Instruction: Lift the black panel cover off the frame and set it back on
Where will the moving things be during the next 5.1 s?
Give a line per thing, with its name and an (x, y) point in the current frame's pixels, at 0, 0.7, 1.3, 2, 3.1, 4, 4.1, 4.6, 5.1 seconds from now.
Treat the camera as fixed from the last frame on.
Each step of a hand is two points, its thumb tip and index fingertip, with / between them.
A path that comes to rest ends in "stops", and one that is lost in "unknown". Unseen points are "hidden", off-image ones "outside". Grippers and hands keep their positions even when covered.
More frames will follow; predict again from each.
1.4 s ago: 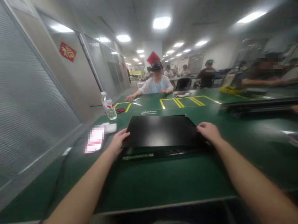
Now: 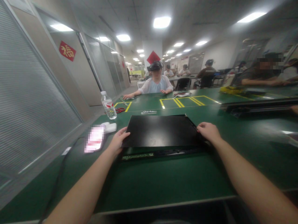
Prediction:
left hand: (131, 134)/(130, 127) (131, 133)/(130, 127) (130, 134)/(129, 129) (132, 137)/(132, 137) (130, 138)/(131, 137) (135, 142)/(134, 137) (136, 145)/(136, 139) (135, 153)/(136, 150) (132, 154)/(134, 151)

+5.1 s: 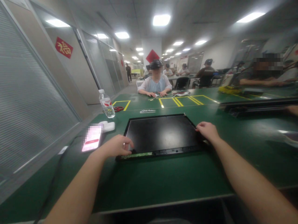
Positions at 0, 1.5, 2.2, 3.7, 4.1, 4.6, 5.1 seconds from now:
left hand: (130, 153)/(132, 150) (129, 153)/(129, 154) (128, 153)/(129, 154) (122, 141)/(127, 138) (122, 141)/(128, 138) (121, 142)/(128, 137) (124, 139)/(124, 134)

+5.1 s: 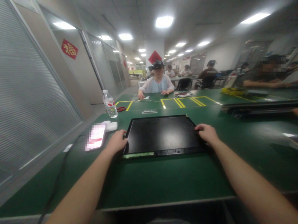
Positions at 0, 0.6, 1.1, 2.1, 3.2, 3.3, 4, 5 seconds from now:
black panel cover: (163, 133) (163, 133) (162, 131) (162, 130) (162, 130) (162, 131) (162, 128) (169, 123)
left hand: (126, 139)/(127, 134) (125, 138)/(128, 138) (127, 133)/(126, 131) (131, 131)/(129, 127) (134, 134)/(133, 129) (135, 136)/(133, 130) unknown
right hand: (202, 134)/(195, 130) (201, 133)/(197, 130) (202, 133)/(196, 131) (202, 134)/(196, 131) (202, 134)/(196, 131) (202, 134)/(196, 131) (200, 132)/(196, 129) (203, 120)/(200, 120)

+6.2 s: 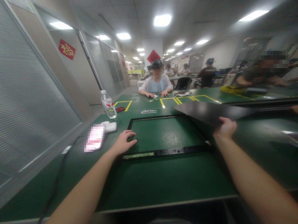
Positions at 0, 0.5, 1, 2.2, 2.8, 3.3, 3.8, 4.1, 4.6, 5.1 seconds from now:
black panel cover: (212, 113) (220, 116) (221, 117) hidden (175, 115) (164, 122) (155, 123) (156, 124) (159, 126) (160, 127)
left hand: (137, 140)/(136, 136) (136, 141)/(136, 137) (137, 142)/(136, 138) (136, 140)/(136, 136) (125, 125)/(129, 126) (122, 129)/(123, 123) (119, 127)/(121, 121) (122, 129)/(124, 121) (126, 132)/(124, 125) (128, 134)/(126, 127)
right hand: (219, 119)/(228, 119) (221, 121)/(232, 120) (218, 125)/(226, 124) unknown

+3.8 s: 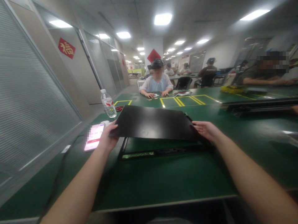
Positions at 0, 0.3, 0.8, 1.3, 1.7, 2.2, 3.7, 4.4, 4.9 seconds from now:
black panel cover: (155, 123) (156, 123) (159, 125) (159, 127) (160, 127) (161, 128) stops
left hand: (119, 127)/(120, 120) (122, 128)/(123, 120) (125, 131)/(124, 125) (127, 133)/(125, 126) (128, 134)/(126, 126) (129, 135)/(127, 128) (130, 136)/(128, 129) (130, 130)/(128, 129) (131, 131)/(130, 127)
right hand: (196, 126)/(192, 122) (197, 125)/(197, 122) (201, 121)/(199, 120) (201, 122)/(200, 120) (201, 122)/(201, 120) (200, 122)/(200, 121) (198, 126)/(198, 125) stops

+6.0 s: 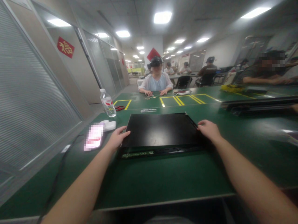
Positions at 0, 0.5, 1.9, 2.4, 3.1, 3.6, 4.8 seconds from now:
left hand: (132, 133)/(130, 127) (132, 137)/(132, 134) (131, 138)/(131, 134) (131, 138)/(131, 135) (129, 139)/(131, 135) unknown

